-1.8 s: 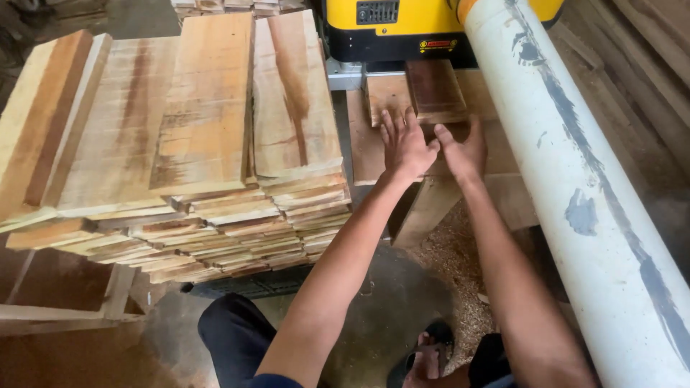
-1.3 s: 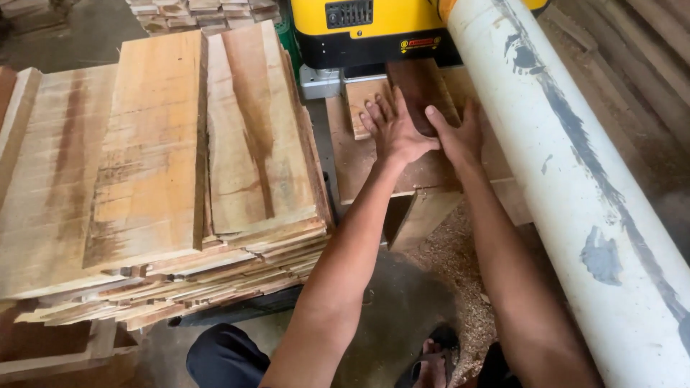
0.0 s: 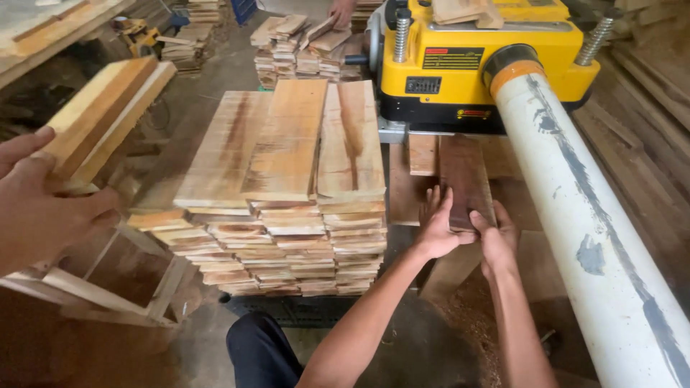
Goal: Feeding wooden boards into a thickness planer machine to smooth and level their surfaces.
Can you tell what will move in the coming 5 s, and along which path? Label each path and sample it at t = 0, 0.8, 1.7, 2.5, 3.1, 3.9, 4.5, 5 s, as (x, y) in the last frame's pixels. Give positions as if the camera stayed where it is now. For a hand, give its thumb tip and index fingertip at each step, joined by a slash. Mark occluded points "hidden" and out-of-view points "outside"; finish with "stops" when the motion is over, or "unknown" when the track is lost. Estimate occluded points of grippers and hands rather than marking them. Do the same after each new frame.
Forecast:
dark brown wooden board: (465, 181) (345, 131) stops
left hand: (478, 242)/(450, 191) (372, 196)/(338, 130) (362, 190)/(352, 157) (460, 251)/(455, 223) (443, 269)/(437, 222) (461, 183)/(438, 155) (468, 168)/(447, 134) (475, 193)/(450, 150)
right hand: (472, 210)/(487, 196) (358, 161)/(388, 138) (348, 184)/(380, 139) (461, 227)/(488, 219) (440, 266)/(469, 225) (460, 165)/(503, 159) (458, 162)/(484, 138) (450, 172)/(477, 150)

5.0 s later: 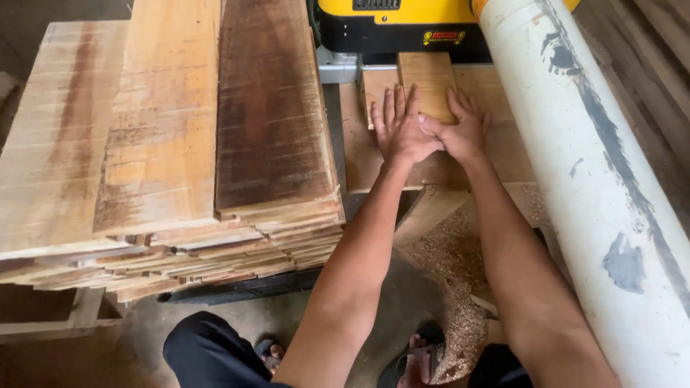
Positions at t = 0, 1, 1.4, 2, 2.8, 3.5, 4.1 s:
yellowish wooden board: (428, 86) (431, 115) (431, 140) (361, 50) (129, 86) (149, 95) (149, 95)
left hand: (446, 143)/(414, 88) (440, 195)/(407, 127) (438, 216)/(400, 143) (408, 203)/(323, 60) (194, 198)/(105, 108) (468, 190)/(458, 138) (456, 148)/(407, 98)
right hand: (416, 121)/(448, 86) (411, 160)/(451, 127) (421, 172)/(465, 146) (377, 134)/(399, 81) (127, 167)/(196, 99) (460, 131)/(471, 131) (466, 103)/(501, 107)

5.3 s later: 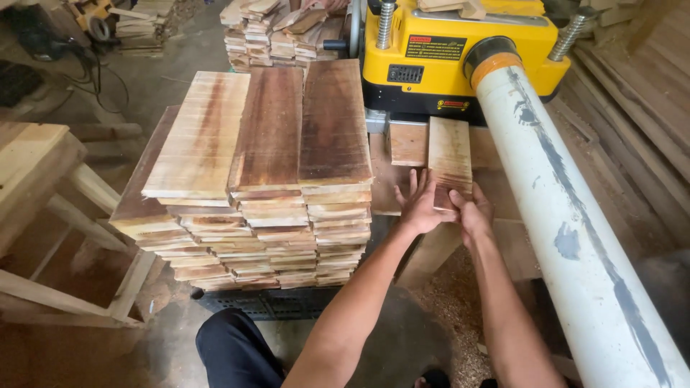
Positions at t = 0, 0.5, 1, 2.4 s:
pale wooden board with dark reddish end: (450, 161) (449, 129) (324, 75) (268, 120)
left hand: (456, 216)/(432, 170) (470, 208)/(435, 148) (356, 162)/(305, 82) (445, 217)/(439, 187)
right hand: (450, 186)/(465, 174) (463, 168)/(471, 152) (327, 110)/(347, 87) (457, 191)/(464, 189)

